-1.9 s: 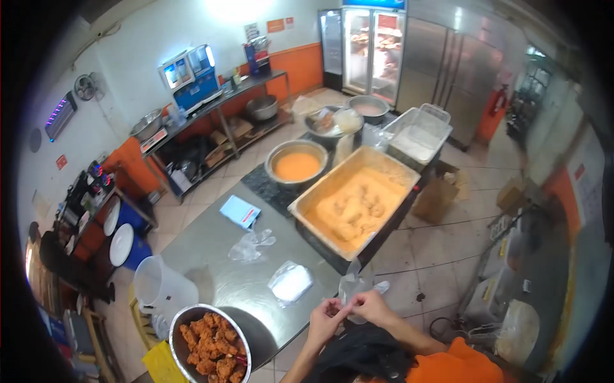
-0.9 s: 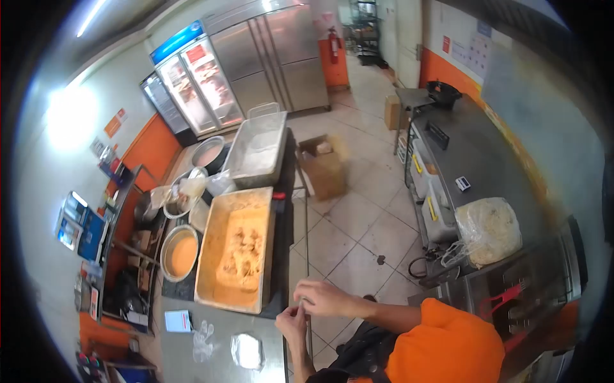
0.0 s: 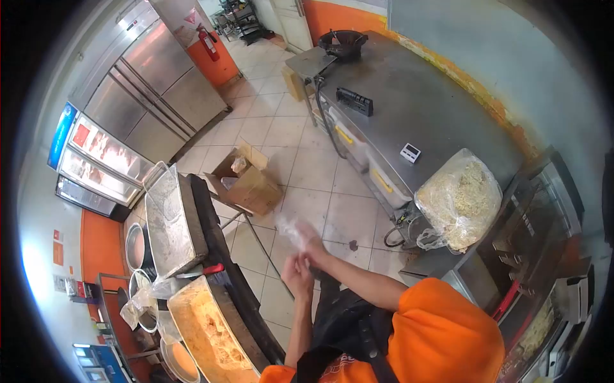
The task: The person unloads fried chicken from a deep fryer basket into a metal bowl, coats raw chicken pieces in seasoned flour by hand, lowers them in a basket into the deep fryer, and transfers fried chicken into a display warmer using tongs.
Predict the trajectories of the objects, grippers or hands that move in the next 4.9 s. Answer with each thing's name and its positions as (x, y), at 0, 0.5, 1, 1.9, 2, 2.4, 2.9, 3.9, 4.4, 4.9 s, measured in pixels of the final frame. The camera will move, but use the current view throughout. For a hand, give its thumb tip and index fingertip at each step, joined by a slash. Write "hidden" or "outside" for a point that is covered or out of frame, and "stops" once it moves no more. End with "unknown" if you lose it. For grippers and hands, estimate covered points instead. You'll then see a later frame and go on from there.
rectangular tub of orange seasoned flour: (215, 330) (215, 330) (215, 330) (215, 330) (215, 330) (215, 330) (215, 330) (300, 289) (368, 267) (444, 235)
plastic-bagged container of white flour: (460, 199) (460, 199) (460, 199) (484, 176) (488, 170) (508, 142) stops
left hand: (301, 255)/(302, 256) (279, 186)/(281, 188) (354, 188)/(355, 191) (367, 165)/(363, 179) (368, 162)/(364, 176) (395, 154)/(388, 163) (452, 188)/(442, 188) (375, 301)/(358, 296) (394, 164)/(386, 186) (446, 146)/(443, 171)
right hand: (298, 227)/(289, 224) (293, 160)/(286, 173) (396, 163)/(402, 153) (465, 219)/(454, 217) (468, 203)/(461, 205) (487, 180)/(473, 171) (387, 239)/(388, 243) (265, 240)/(261, 240) (296, 307)/(302, 315) (386, 297)/(386, 299)

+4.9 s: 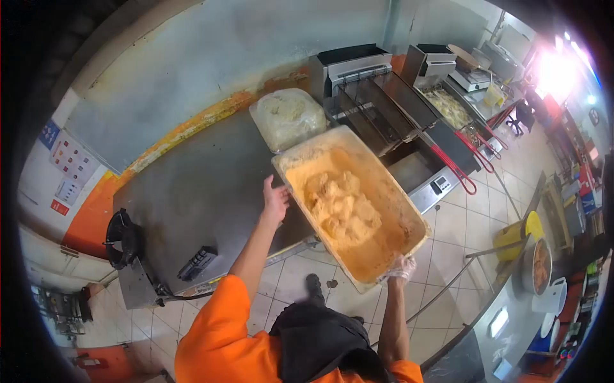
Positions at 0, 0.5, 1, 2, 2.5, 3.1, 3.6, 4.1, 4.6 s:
rectangular tub of orange seasoned flour: (349, 205) (333, 186) stops
flour-coated chicken piece: hidden hidden hidden (361, 195) (360, 105) (347, 115) stops
flour-coated chicken piece: hidden hidden hidden hidden hidden (345, 174) (361, 192) (353, 191) (376, 187)
left hand: (271, 186)/(292, 196) (257, 175)/(271, 175) (242, 281)/(250, 283) (245, 268)/(256, 269) (246, 270)/(257, 272) (244, 266)/(256, 269) (249, 276)/(256, 281) (244, 276)/(256, 269) (242, 276)/(257, 271)
right hand: (399, 264)/(400, 264) (374, 205)/(375, 208) (354, 187)/(354, 181) (360, 192)/(360, 188) (361, 102)/(364, 93) (347, 170)/(346, 167) (371, 176)/(366, 175) (354, 187)/(354, 188) (372, 183)/(377, 180)

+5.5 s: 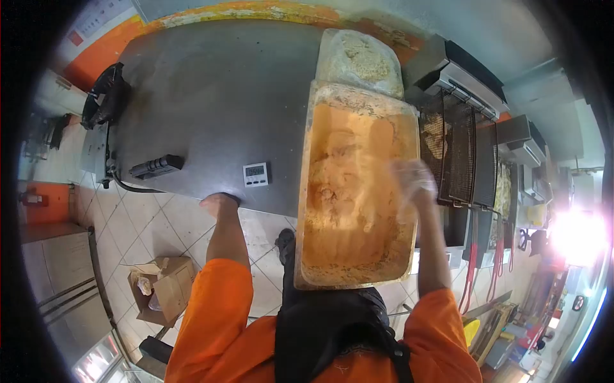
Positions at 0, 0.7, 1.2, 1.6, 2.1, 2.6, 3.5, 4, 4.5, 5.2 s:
flour-coated chicken piece: hidden (397, 201) (379, 179) (391, 196) (463, 169) (437, 165) (437, 165) (437, 165) hidden hidden
flour-coated chicken piece: hidden hidden hidden hidden hidden hidden (381, 192) (382, 196) (450, 160) hidden
right hand: (419, 160)/(415, 158) (396, 197)/(398, 192) (381, 183)/(382, 163) (390, 197)/(387, 189) (469, 162)/(468, 150) (336, 138)/(352, 141) (385, 195)/(380, 189) (394, 199)/(386, 194) (459, 157)/(457, 145) (384, 203)/(387, 194)

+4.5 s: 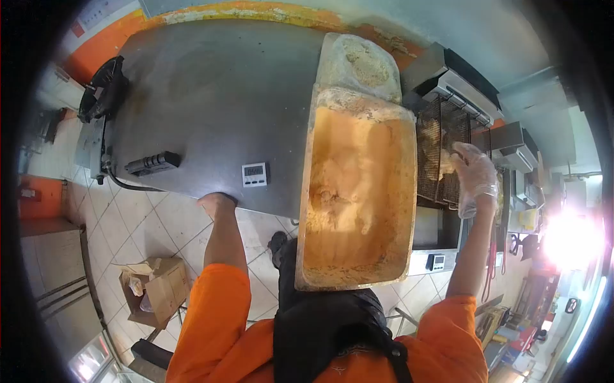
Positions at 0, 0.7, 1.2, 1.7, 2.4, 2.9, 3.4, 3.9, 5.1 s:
flour-coated chicken piece: hidden hidden hidden hidden hidden (367, 150) (374, 154) (389, 189) (370, 230)
right hand: (456, 162)/(454, 150) (381, 206)/(384, 197) (387, 190)/(385, 185) (401, 198)/(402, 195) (445, 173)/(449, 168) (370, 153)/(372, 147) (389, 151)/(388, 148) (399, 187)/(400, 183) (378, 239)/(381, 235)

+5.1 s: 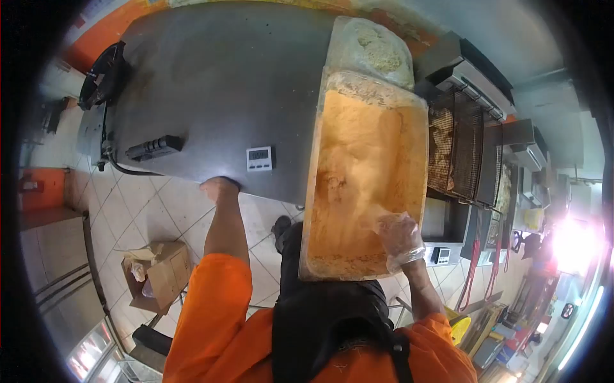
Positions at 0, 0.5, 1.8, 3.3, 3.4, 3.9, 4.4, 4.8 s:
flour-coated chicken piece: (378, 220) (472, 176) hidden hidden hidden hidden hidden hidden
flour-coated chicken piece: hidden hidden (367, 171) (392, 194) (391, 195) (371, 205) (342, 220) (401, 210)
right hand: (385, 229)/(389, 225) (492, 168)/(493, 164) (362, 166)/(373, 161) (388, 199)/(390, 192) (391, 199)/(395, 192) (388, 199)/(389, 194) (378, 221)/(377, 216) (418, 213)/(418, 209)

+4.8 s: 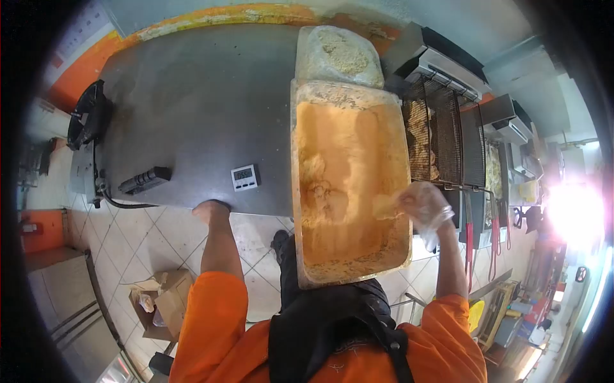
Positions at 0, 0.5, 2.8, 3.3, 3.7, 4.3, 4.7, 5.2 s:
flour-coated chicken piece: (387, 206) (444, 132) hidden hidden hidden hidden hidden hidden
flour-coated chicken piece: hidden hidden hidden (352, 183) (349, 207) (403, 195) (439, 125) (433, 123)
right hand: (404, 206)/(403, 203) (457, 137)/(457, 131) (331, 165)/(333, 152) (345, 183)/(344, 173) (357, 208)/(351, 203) (419, 196)/(412, 188) (455, 146)/(456, 134) (318, 208)/(322, 196)

